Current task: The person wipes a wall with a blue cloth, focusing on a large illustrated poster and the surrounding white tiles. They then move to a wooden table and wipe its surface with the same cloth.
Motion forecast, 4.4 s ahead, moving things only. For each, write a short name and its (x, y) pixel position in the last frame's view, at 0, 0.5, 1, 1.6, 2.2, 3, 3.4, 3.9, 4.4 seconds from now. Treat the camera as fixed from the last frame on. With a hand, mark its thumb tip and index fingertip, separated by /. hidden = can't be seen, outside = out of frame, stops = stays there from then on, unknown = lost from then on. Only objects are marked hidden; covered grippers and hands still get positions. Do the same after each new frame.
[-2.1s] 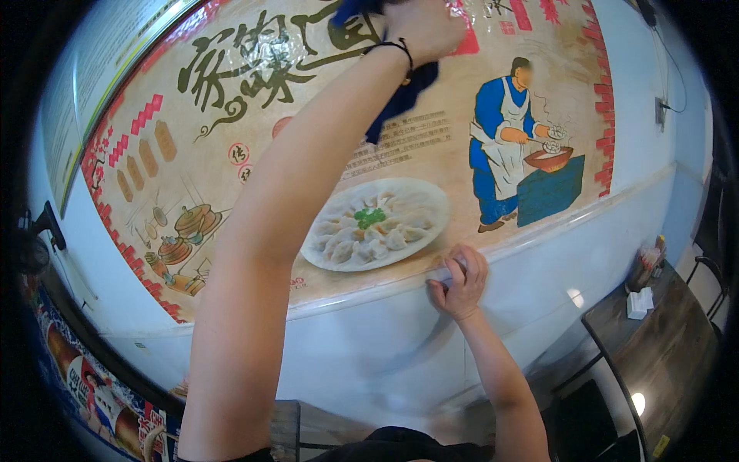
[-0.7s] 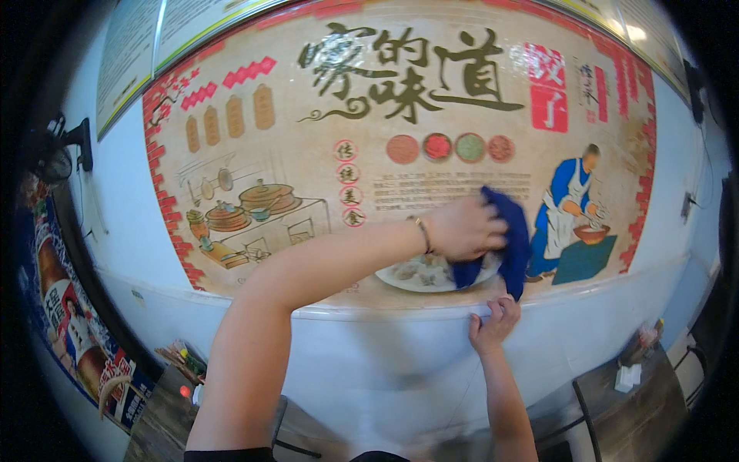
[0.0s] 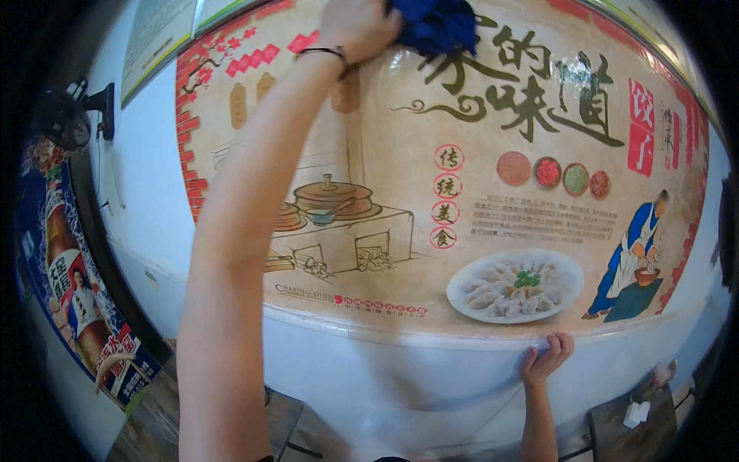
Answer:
blue cleaning cloth: (433, 25) (250, 24) (318, 11) (578, 73) (628, 108) (622, 133) (506, 94) (300, 46) (234, 64)
left hand: (389, 11)/outside (238, 52)/(246, 42) (335, 12)/(301, 26) (587, 39)/(546, 18) (641, 84)/(616, 51) (617, 99)/(611, 84) (488, 57)/(496, 45) (285, 37)/(291, 21) (222, 53)/(220, 45)
right hand: (535, 345)/(551, 334) (522, 345)/(540, 336) (520, 346)/(539, 337) (515, 348)/(531, 337) (511, 350)/(528, 338) (528, 344)/(539, 335) (531, 346)/(543, 337) (536, 344)/(549, 333) (544, 348)/(558, 336)

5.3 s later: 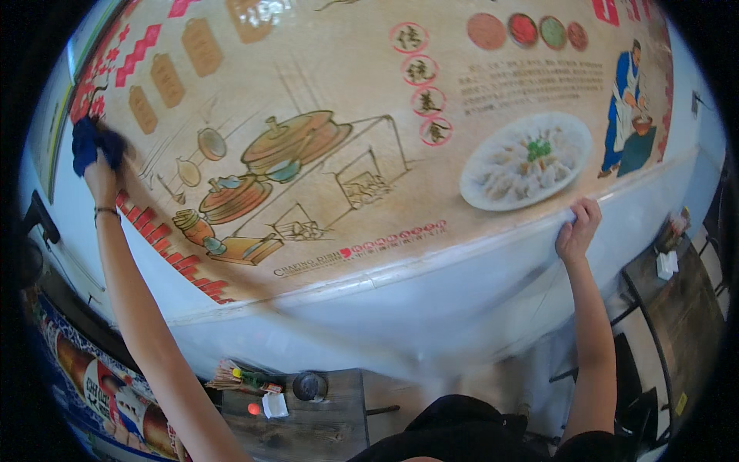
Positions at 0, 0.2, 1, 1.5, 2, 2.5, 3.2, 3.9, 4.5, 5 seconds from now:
blue cleaning cloth: (96, 147) (121, 183) (233, 289) (268, 268) (406, 238) (531, 209) (534, 210) (260, 148) (167, 107) outside
left hand: (101, 153)/(99, 144) (123, 182)/(108, 161) (244, 288)/(228, 281) (304, 278)/(283, 253) (419, 284)/(431, 248) (532, 239)/(523, 223) (501, 244)/(522, 217) (264, 175)/(246, 163) (190, 101)/(155, 103) outside

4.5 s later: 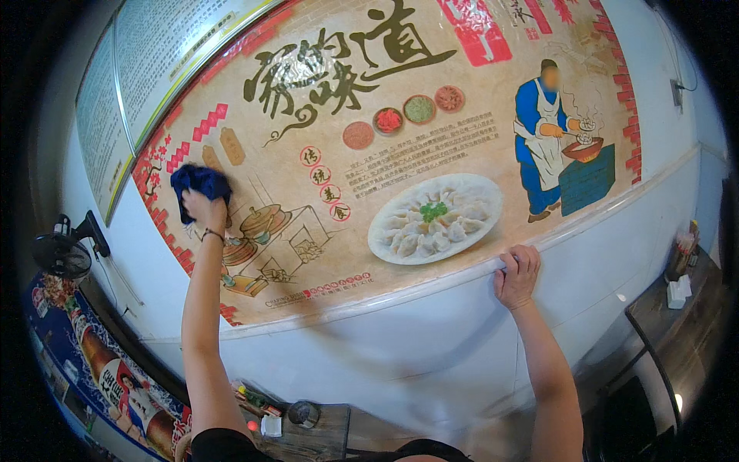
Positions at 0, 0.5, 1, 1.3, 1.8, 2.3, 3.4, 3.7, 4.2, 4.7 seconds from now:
blue cleaning cloth: (200, 187) (286, 78) (375, 34) (384, 33) (384, 45) (348, 123) (520, 185) (479, 77) (232, 141) (307, 285)
left hand: (214, 185)/(192, 183) (303, 77)/(275, 72) (396, 43)/(374, 20) (400, 42)/(383, 22) (390, 55)/(386, 36) (355, 145)/(354, 126) (509, 206)/(518, 191) (477, 89)/(476, 73) (233, 150)/(223, 134) (321, 302)/(314, 283)

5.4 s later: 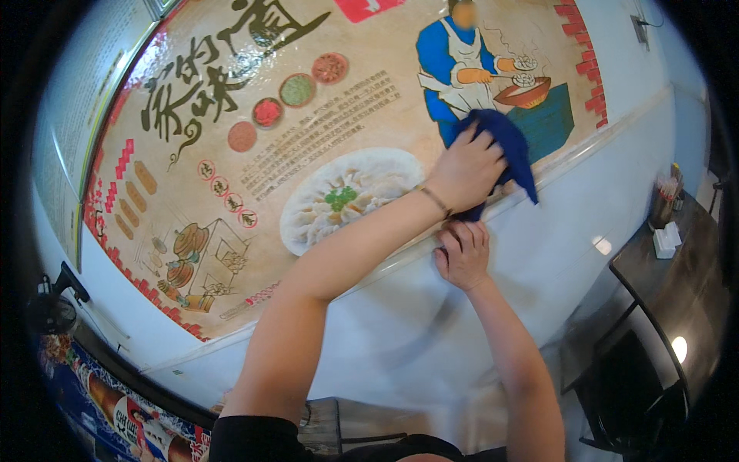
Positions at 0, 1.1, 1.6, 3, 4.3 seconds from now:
blue cleaning cloth: (494, 152) (483, 178) (436, 81) (471, 184) (404, 212)
left hand: (494, 175)/(496, 167) (479, 201)/(484, 197) (437, 83)/(437, 71) (467, 206)/(471, 202) (399, 234)/(411, 221)

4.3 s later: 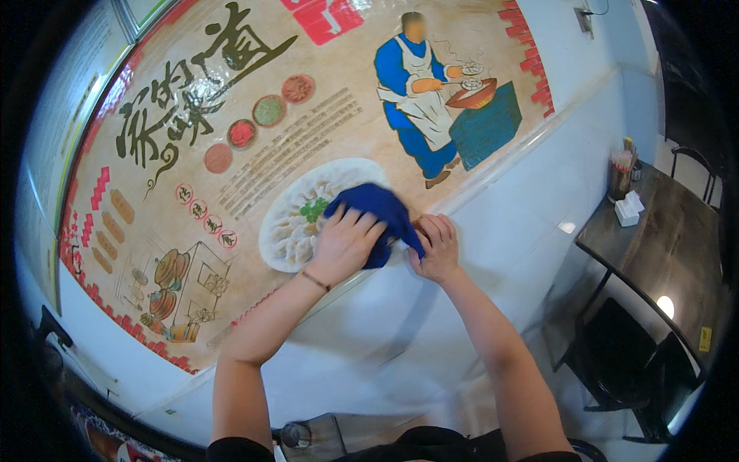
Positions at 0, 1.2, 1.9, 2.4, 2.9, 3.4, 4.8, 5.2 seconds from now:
blue cleaning cloth: (374, 217) (128, 170) (166, 330) (204, 356) (236, 304) (354, 245) (303, 321) (403, 255)
left hand: (373, 238)/(382, 225) (112, 168)/(104, 150) (161, 333)/(149, 330) (207, 356)/(189, 356) (256, 322)/(247, 318) (361, 263)/(369, 252) (300, 347)/(303, 327) (399, 273)/(411, 249)
right hand: (410, 247)/(410, 231) (427, 240)/(424, 224) (426, 240)/(423, 223) (422, 242)/(421, 224) (424, 243)/(422, 227) (420, 246)/(417, 230) (417, 246)/(413, 231) (435, 239)/(432, 227)

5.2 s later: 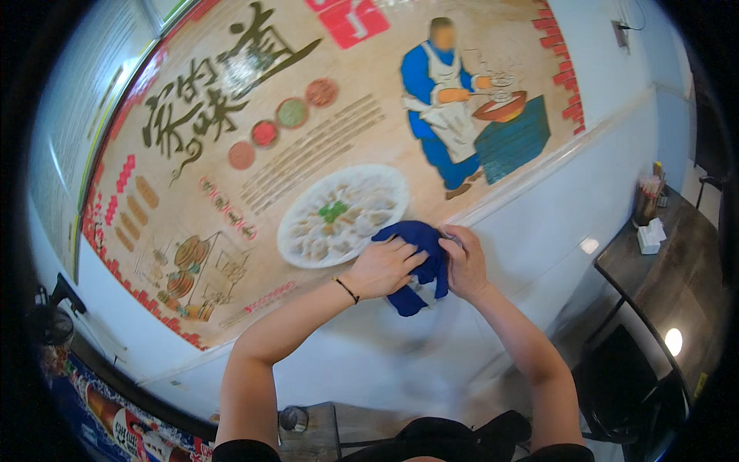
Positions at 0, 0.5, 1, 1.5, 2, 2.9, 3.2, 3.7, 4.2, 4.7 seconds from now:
blue cleaning cloth: (416, 261) (556, 167) (527, 25) (217, 114) (183, 309) (380, 279) (501, 213) (385, 283) (264, 336) (238, 347)
left hand: (410, 278)/(424, 256) (556, 178)/(561, 162) (528, 37)/(516, 20) (186, 99)/(174, 81) (188, 308)/(172, 301) (395, 297)/(380, 279) (502, 237)/(505, 218) (379, 306)/(380, 291) (273, 349)/(257, 337) (250, 356)/(230, 349)
right hand: (449, 249)/(446, 237) (554, 224)/(564, 209) (562, 224)/(568, 209) (423, 287)/(415, 282) (295, 350)/(285, 344) (423, 299)/(418, 284) (504, 252)/(504, 236) (404, 304)/(392, 297) (292, 344)/(275, 341) (293, 333)/(282, 332)

